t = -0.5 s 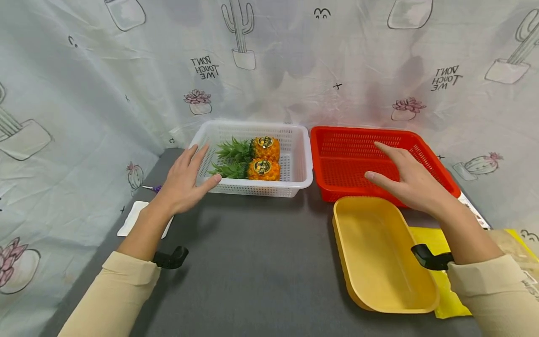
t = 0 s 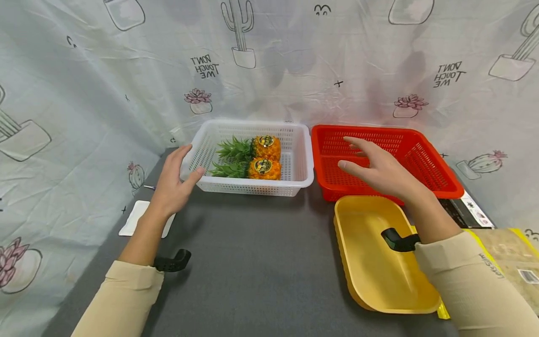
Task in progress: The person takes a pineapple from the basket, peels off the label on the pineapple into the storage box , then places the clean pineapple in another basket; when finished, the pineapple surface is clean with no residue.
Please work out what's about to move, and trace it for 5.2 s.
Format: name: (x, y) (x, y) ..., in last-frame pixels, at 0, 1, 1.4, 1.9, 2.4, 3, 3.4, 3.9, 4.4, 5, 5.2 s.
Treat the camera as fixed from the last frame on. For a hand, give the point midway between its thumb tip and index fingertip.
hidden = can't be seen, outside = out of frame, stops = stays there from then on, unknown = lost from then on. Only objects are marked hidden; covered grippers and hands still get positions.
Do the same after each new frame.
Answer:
small pineapple with green crown: (255, 169) (255, 169) (255, 169) (255, 169) (255, 169) (252, 169) (251, 167) (249, 157) (248, 156) (252, 172) (258, 183)
round black and yellow label: (263, 166) (263, 166) (263, 166) (263, 166) (263, 166) (261, 165) (258, 162) (259, 146) (259, 143) (267, 159) (274, 168)
left hand: (193, 156) (181, 168) stops
right hand: (341, 151) (290, 149) (277, 158) (267, 165) (264, 168) (264, 168) (262, 167) (263, 153) (266, 149) (275, 165) (282, 174)

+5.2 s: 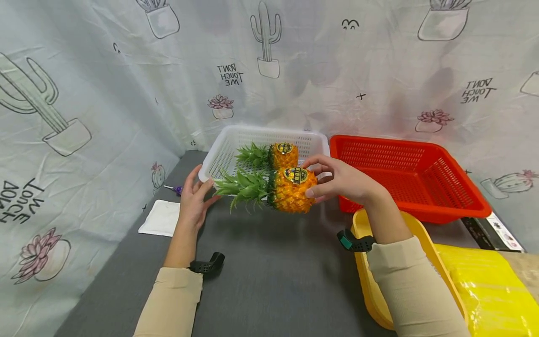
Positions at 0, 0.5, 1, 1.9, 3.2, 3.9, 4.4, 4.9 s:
small pineapple with green crown: (279, 189) (288, 207) (290, 218) (291, 232) (291, 233) stops
round black and yellow label: (296, 175) (306, 193) (305, 206) (304, 218) (303, 220) (302, 222) (302, 226) (301, 227)
left hand: (202, 172) (202, 172) (202, 172) (203, 171) (281, 200) (293, 224) (290, 229) (291, 231)
right hand: (302, 181) (312, 200) (311, 212) (310, 224) (309, 226) (309, 229) (307, 226) (303, 223)

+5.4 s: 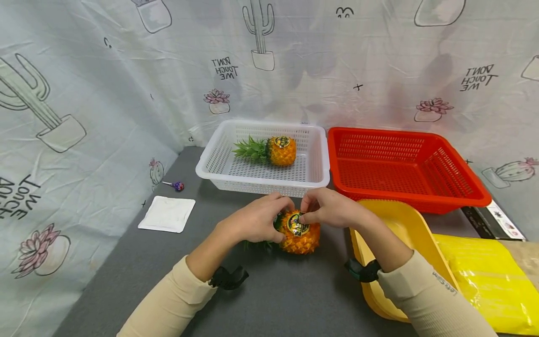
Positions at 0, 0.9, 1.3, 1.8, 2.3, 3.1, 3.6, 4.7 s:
round black and yellow label: (297, 224) (297, 225) (303, 222) (326, 223) (349, 227) (371, 236) (367, 237) (365, 236)
right hand: (300, 219) (300, 217) (307, 215) (329, 213) (352, 218) (373, 227) (367, 230) (360, 226)

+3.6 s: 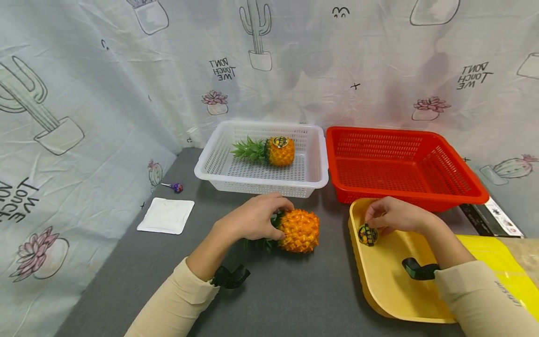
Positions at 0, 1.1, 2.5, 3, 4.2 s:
small pineapple with green crown: (286, 231) (286, 231) (287, 230) (284, 230) (307, 237)
left hand: (287, 225) (286, 225) (286, 225) (286, 225) (278, 185)
right hand: (367, 228) (360, 223) (292, 227) (292, 231) (320, 238)

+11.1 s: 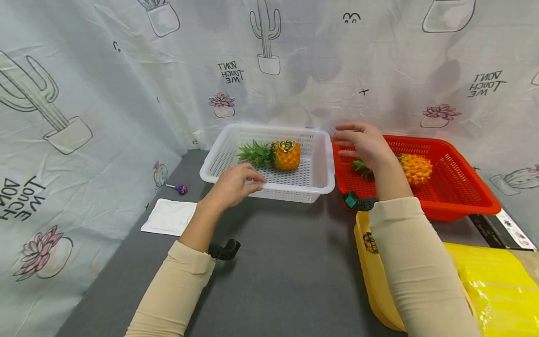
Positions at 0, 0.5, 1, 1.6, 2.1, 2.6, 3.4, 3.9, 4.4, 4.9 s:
small pineapple with green crown: (277, 155) (277, 155) (277, 155) (277, 155) (278, 155) (277, 155) (278, 152) (277, 138) (279, 137) (291, 142)
right hand: (334, 128) (307, 141) (296, 144) (293, 149) (291, 150) (291, 151) (289, 147) (293, 134) (299, 131) (313, 135)

